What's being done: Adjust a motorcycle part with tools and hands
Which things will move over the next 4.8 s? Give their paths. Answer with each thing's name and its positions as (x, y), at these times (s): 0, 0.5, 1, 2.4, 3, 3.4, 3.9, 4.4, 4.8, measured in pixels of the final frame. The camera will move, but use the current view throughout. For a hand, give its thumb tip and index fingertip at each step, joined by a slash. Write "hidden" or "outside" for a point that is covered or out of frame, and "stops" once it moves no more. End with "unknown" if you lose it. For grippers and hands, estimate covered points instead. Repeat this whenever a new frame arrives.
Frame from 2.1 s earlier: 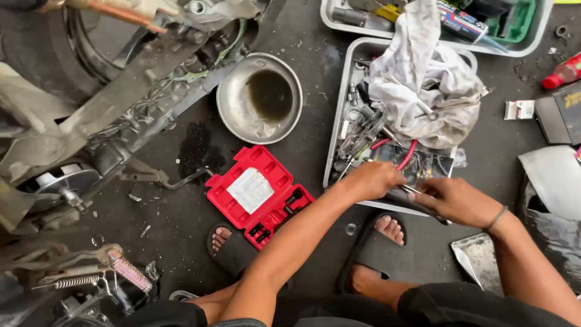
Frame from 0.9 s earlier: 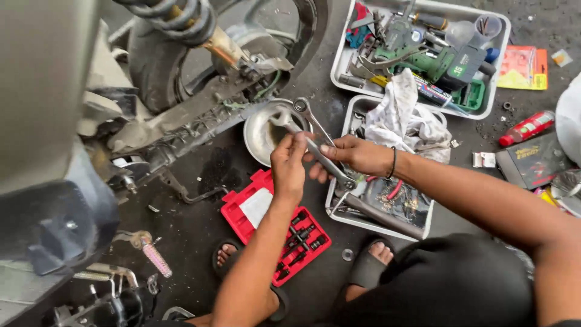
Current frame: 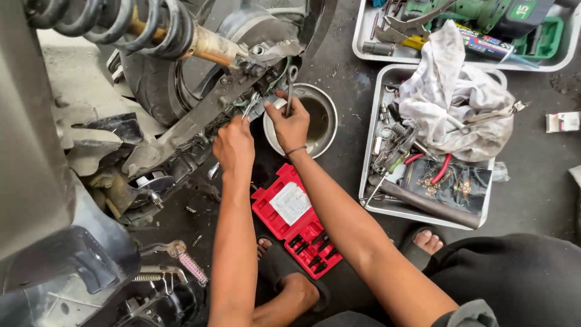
darker steel combination wrench: (290, 94) (273, 90) (276, 86) (270, 121) (259, 115) stops
left hand: (247, 119)/(244, 123) (247, 118)/(242, 117) stops
right hand: (266, 104)/(276, 93) (261, 96)/(265, 90) (264, 94)/(267, 90) (270, 110)/(270, 113) (260, 112)/(259, 124) (250, 114)/(245, 125) (246, 113)/(242, 122) (249, 111)/(242, 118) (251, 113)/(246, 124)

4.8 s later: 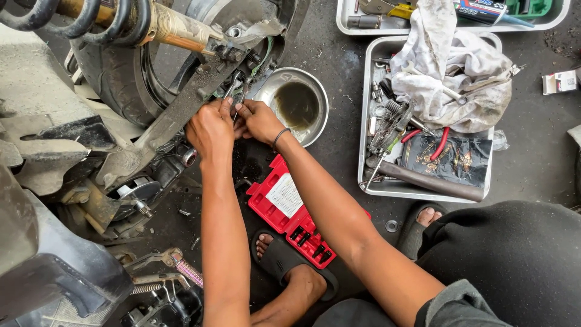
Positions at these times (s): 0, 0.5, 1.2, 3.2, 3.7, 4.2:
bright silver combination wrench: (214, 116) (215, 117) (215, 118) (215, 106) (217, 105) (219, 102)
darker steel combination wrench: (239, 105) (240, 102) (259, 110) hidden (257, 43) (260, 38)
left hand: (226, 99)/(226, 105) (228, 99)/(226, 103) (228, 100)/(226, 103) (231, 85)/(228, 99) stops
right hand: (234, 104)/(231, 116) (230, 107)/(231, 119) (260, 102)/(249, 108) unknown

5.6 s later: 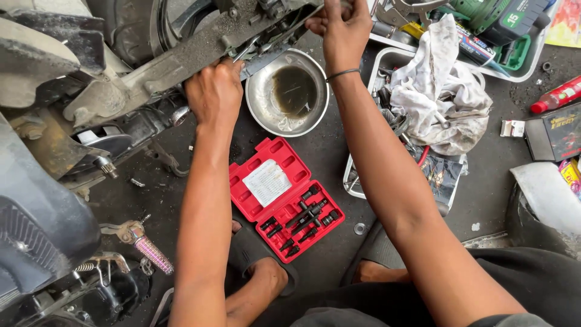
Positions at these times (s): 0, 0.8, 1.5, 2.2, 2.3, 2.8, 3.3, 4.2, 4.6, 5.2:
bright silver combination wrench: (218, 77) (217, 81) (213, 81) (213, 84) (215, 84) (219, 77) (218, 80) (222, 87) (214, 92) (224, 101)
darker steel combination wrench: (295, 26) (306, 24) (305, 25) (307, 14) (299, 15) (291, 15) (299, 20) (308, 24) (297, 47) (312, 105)
left hand: (241, 64)/(232, 71) (241, 66)/(231, 75) (239, 65)/(231, 75) (241, 63)/(230, 76) (242, 64)/(233, 79) (243, 63)/(234, 76) (241, 64)/(232, 75) (242, 68)/(232, 80) (237, 68)/(229, 83) (239, 81)/(227, 96)
right hand: outside/(335, 1) outside/(335, 12) outside/(332, 14) outside/(328, 2) outside outside outside/(325, 1) outside/(329, 6) outside/(315, 7) (290, 79)/(307, 82)

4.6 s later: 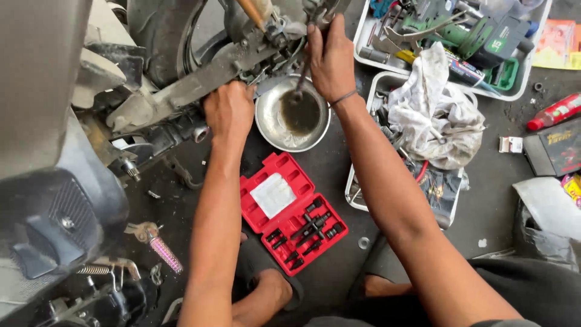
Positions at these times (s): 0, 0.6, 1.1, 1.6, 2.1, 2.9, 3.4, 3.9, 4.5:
bright silver combination wrench: (234, 101) (232, 109) (271, 195) (288, 216) stops
darker steel combination wrench: (306, 65) (321, 118) (306, 199) (315, 118) (305, 125) (295, 104) (321, 159) (318, 184) (328, 166)
left hand: (252, 85)/(244, 99) (253, 97)/(242, 110) (277, 187)/(275, 195) (268, 160)/(272, 167) (276, 158)/(279, 165) (280, 158)/(278, 162) (271, 103)/(272, 104) (281, 71)/(290, 79) (278, 65)/(287, 73)
right hand: (311, 22)/(322, 31) (300, 94)/(315, 97) (294, 175)/(301, 169) (333, 117)/(327, 118) (318, 141)/(311, 137) (311, 124)/(304, 119) (344, 157)/(340, 158) (330, 182)/(332, 184) (339, 168)/(341, 172)

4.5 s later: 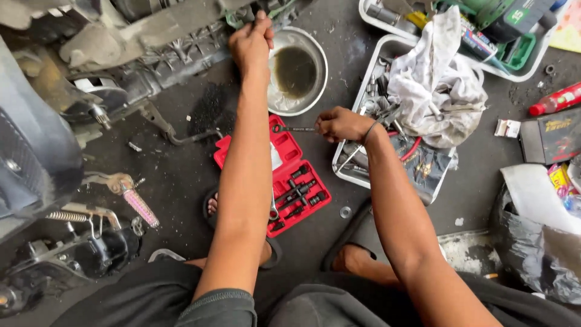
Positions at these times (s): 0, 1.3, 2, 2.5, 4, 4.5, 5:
darker steel combination wrench: (307, 129) (272, 141) stops
black bearing puller: (296, 193) (299, 189) (300, 190) (314, 176) (319, 158) stops
left hand: (263, 15)/(273, 25) (287, 196)/(283, 190) (289, 195)/(287, 194) (305, 188)/(301, 171) (310, 168)/(308, 125) (312, 168)/(306, 125) (313, 164)/(305, 124)
right hand: (318, 133)/(320, 137) (311, 178)/(309, 178) (308, 185)/(310, 183) (335, 178)/(332, 179) (322, 166)/(323, 170) stops

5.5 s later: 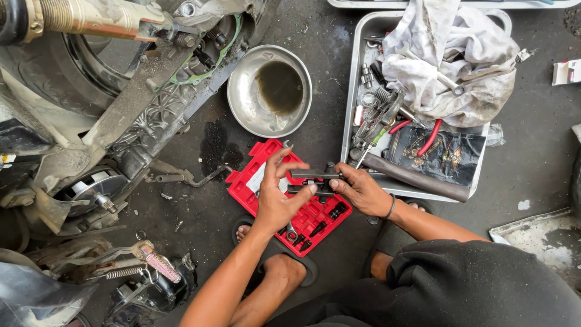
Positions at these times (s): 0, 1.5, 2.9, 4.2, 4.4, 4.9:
left hand: (310, 187)/(288, 152) (300, 186)/(296, 164) (312, 181)/(304, 178) (307, 182)/(295, 181) stops

